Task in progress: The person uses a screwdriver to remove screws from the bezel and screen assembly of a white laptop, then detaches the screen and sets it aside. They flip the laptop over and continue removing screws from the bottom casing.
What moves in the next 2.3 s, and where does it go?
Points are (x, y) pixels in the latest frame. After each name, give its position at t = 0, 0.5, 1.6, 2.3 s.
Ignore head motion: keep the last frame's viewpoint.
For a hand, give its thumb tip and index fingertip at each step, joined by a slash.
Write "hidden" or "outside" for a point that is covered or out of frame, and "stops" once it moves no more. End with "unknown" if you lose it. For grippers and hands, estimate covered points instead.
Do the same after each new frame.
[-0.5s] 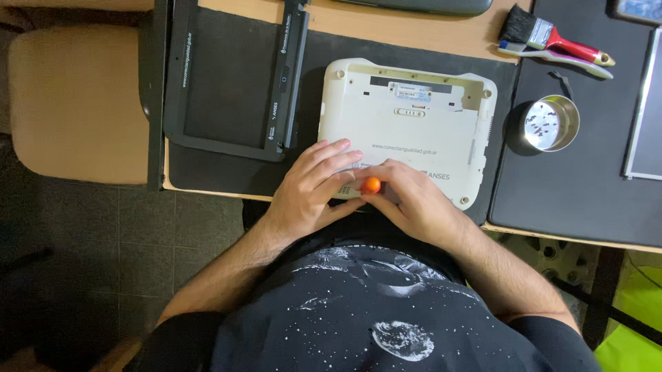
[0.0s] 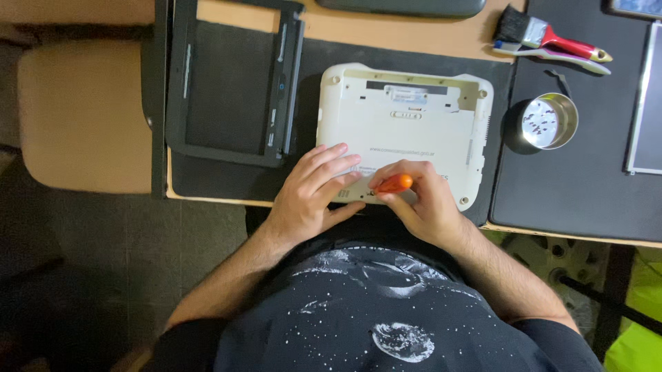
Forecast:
orange-handled screwdriver: (393, 185) (595, 157) (502, 171) (337, 186)
left hand: (368, 201)/(361, 176) (366, 198)/(359, 174) (346, 200)/(331, 177) (341, 197)/(326, 171)
right hand: (378, 192)/(387, 171) (558, 143)/(581, 142) (477, 174)/(517, 150) (322, 195)/(325, 174)

